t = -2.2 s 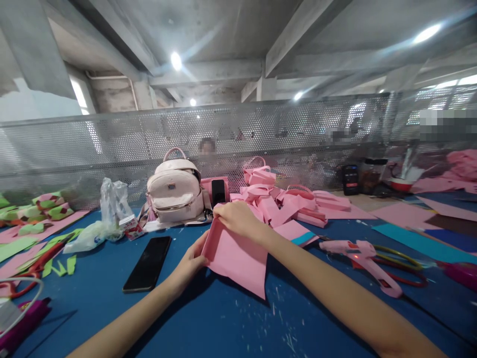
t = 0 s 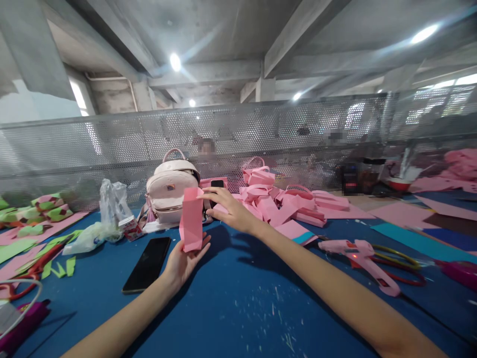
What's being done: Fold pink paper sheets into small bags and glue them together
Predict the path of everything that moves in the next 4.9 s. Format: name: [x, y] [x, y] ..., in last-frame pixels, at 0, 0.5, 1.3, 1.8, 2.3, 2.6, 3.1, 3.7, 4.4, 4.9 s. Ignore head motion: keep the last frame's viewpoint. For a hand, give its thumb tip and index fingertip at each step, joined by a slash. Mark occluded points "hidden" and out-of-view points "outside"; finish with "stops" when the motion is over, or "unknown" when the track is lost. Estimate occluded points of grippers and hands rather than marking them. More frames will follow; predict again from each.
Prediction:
folded pink paper sheet: [192, 219] [194, 216] [190, 212] [186, 211] [184, 223] [182, 225] [182, 224] [177, 228] [174, 230] [197, 212]
left hand: [192, 239]/[197, 227] [193, 236]/[197, 223] [197, 235]/[204, 228] [196, 234]/[185, 224] [187, 229]/[194, 240] [193, 231]/[196, 246] [190, 230]/[189, 247] [192, 230]/[187, 248] [189, 230]/[190, 233] [190, 229]/[191, 222]
right hand: [205, 212]/[198, 196] [198, 231]/[205, 232] [207, 227]/[209, 230] [207, 222]/[206, 223] [207, 228]/[206, 230] [205, 229]/[202, 228] [202, 232]/[198, 232] [197, 235]/[191, 231] [199, 237]/[189, 236] [208, 214]/[208, 207]

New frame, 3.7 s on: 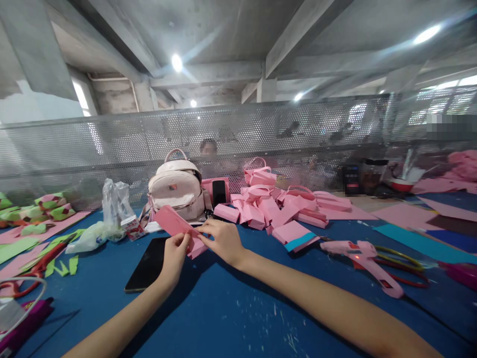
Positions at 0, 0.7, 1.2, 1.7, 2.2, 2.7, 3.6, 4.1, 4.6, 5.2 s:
folded pink paper sheet: [179, 228] [176, 230] [199, 212] [198, 218] [200, 229] [210, 242] [217, 258] [218, 260] [221, 251] [230, 243]
left hand: [194, 230]/[189, 248] [192, 230]/[192, 233] [192, 229]/[193, 222] [194, 228]/[197, 226] [196, 231]/[198, 231] [208, 238]/[209, 246] [219, 253]/[216, 240] [207, 264]/[217, 253] [208, 254]/[214, 245] [225, 245]/[228, 239]
right hand: [199, 235]/[193, 231] [201, 237]/[191, 235] [210, 214]/[210, 207] [210, 218]/[208, 214] [202, 230]/[202, 226] [204, 234]/[206, 224] [213, 250]/[215, 246] [223, 254]/[226, 251] [223, 254]/[226, 248] [233, 243]/[235, 238]

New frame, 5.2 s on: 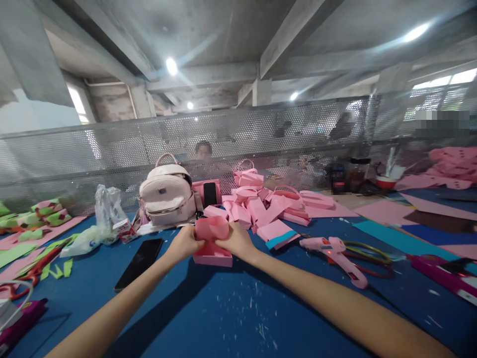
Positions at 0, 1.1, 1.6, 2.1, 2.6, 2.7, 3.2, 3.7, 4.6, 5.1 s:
folded pink paper sheet: [212, 242] [219, 246] [214, 292] [214, 291] [216, 298] [215, 297] [212, 299] [210, 295] [205, 290] [214, 293]
left hand: [207, 243]/[210, 238] [206, 261]/[217, 261] [199, 264]/[192, 270] [188, 271]/[202, 251] [188, 283]/[206, 258] [189, 282]/[206, 258] [193, 282]/[206, 265] [189, 282]/[199, 268] [186, 283]/[187, 281] [194, 276]/[198, 263]

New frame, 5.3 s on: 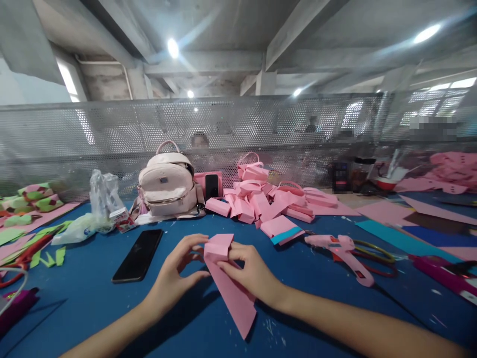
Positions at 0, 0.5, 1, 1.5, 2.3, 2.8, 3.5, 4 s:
folded pink paper sheet: [227, 281] [222, 264] [214, 255] [214, 252] [212, 254] [212, 255] [213, 265] [213, 266]
left hand: [210, 268]/[209, 242] [212, 257]/[212, 240] [205, 259]/[207, 245] [205, 260]/[208, 237] [201, 262]/[208, 248] [202, 258]/[207, 247] [204, 258]/[211, 248] [204, 260]/[212, 255]
right hand: [217, 263]/[209, 265] [208, 261]/[201, 249] [201, 270]/[196, 257] [206, 265]/[200, 258] [207, 273]/[195, 262] [214, 255]/[212, 257] [212, 259]/[215, 258] [210, 259]/[213, 255]

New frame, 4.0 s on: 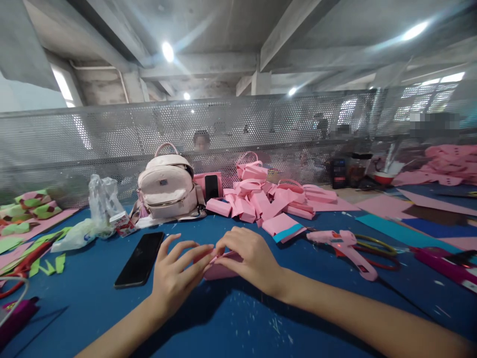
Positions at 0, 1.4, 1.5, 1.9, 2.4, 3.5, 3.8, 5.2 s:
folded pink paper sheet: [217, 266] [216, 273] [216, 277] [220, 254] [220, 260] [220, 259] [221, 250] [225, 239]
left hand: [208, 261]/[215, 256] [210, 286]/[215, 254] [208, 284]/[215, 253] [211, 264]/[208, 236] [208, 262]/[202, 227] [198, 251]/[197, 224] [203, 246]/[202, 228] [201, 249]/[189, 221]
right hand: [213, 260]/[217, 256] [216, 262]/[216, 267] [216, 262]/[215, 266] [224, 235]/[225, 239] [221, 239]/[223, 244] [220, 240]/[220, 244] [227, 227]/[228, 229] [232, 227]/[228, 231]

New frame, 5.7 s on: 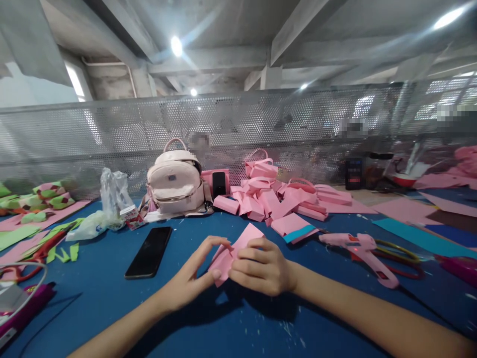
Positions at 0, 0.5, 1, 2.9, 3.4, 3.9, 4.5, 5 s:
folded pink paper sheet: [232, 255] [228, 255] [225, 258] [214, 259] [223, 250] [217, 250] stops
pink hot glue gun: [361, 249] [361, 249] [361, 249] hidden [292, 253] [254, 256] stops
left hand: [221, 269]/[230, 246] [224, 261]/[218, 274] [223, 259]/[215, 273] [215, 276]/[212, 282] [215, 254]/[214, 264] [196, 251]/[199, 263] [197, 252]/[200, 264] [197, 253]/[199, 267]
right hand: [237, 272]/[229, 285] [229, 264]/[225, 255] [227, 264]/[228, 259] unknown

